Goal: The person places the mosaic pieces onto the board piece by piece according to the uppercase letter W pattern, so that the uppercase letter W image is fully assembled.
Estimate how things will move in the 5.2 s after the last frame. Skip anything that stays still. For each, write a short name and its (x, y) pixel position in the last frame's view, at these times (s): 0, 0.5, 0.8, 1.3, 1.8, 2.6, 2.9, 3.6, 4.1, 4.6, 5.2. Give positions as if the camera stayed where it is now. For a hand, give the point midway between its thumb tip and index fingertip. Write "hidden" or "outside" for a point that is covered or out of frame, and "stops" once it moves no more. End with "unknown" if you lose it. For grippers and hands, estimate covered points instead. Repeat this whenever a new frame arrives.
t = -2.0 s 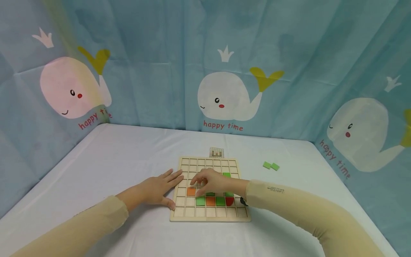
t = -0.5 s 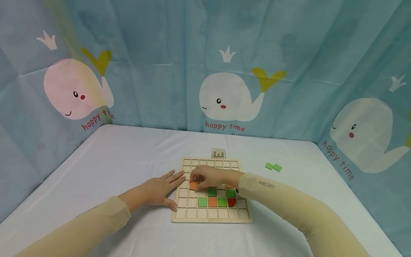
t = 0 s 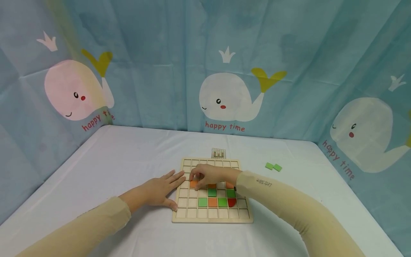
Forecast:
red quarter-circle tile: hidden hidden hidden (289, 193) (289, 193) (289, 193) (289, 193) (292, 191) (283, 191) (268, 188) (254, 187)
right hand: (187, 187) (200, 176) (220, 171) (248, 169) (270, 173) (285, 194) (285, 195) (287, 197) (277, 192) (264, 188) (249, 189)

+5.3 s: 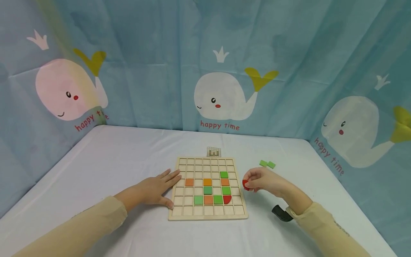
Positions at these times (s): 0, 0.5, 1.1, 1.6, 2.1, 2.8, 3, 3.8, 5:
red quarter-circle tile: (246, 185) (235, 189) (222, 193) (211, 194) (195, 196) (190, 199) stops
right hand: (241, 186) (229, 190) (216, 193) (205, 195) (188, 196) (183, 201) (183, 201) (211, 176) (263, 156)

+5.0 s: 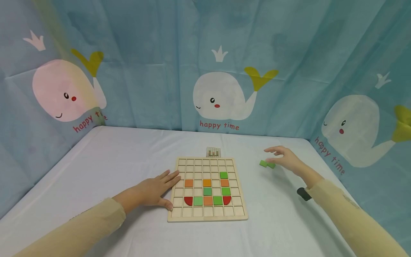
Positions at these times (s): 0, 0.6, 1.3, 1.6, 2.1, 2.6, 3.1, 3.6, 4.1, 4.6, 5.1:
green square tile: (263, 163) (264, 163) (264, 164) (264, 164) (263, 164) (254, 171) (237, 174) (221, 174) (208, 175) (197, 173) (190, 173)
right hand: (263, 156) (260, 166) (261, 167) (261, 167) (260, 167) (250, 175) (233, 174) (218, 173) (205, 174) (194, 172) (185, 172)

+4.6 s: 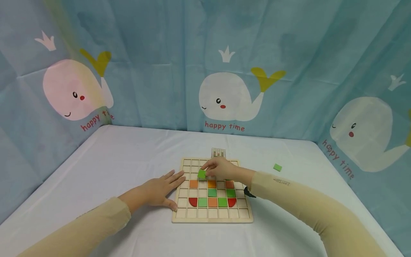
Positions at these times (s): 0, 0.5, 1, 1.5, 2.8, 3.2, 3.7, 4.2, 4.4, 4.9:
green square tile: (202, 174) (195, 174) stops
right hand: (199, 173) (190, 173) (190, 175) (196, 170) (270, 160) (274, 164) (275, 169) stops

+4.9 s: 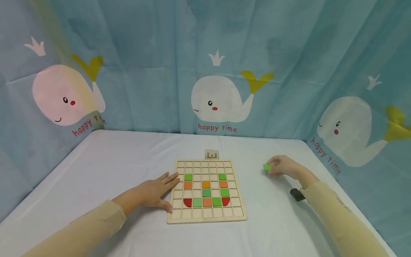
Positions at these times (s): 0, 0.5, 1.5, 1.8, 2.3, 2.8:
green square tile: (267, 167) (259, 165) (235, 168) (226, 172) (209, 181) (197, 188)
right hand: (265, 170) (256, 165) (233, 167) (223, 170) (207, 181) (195, 188)

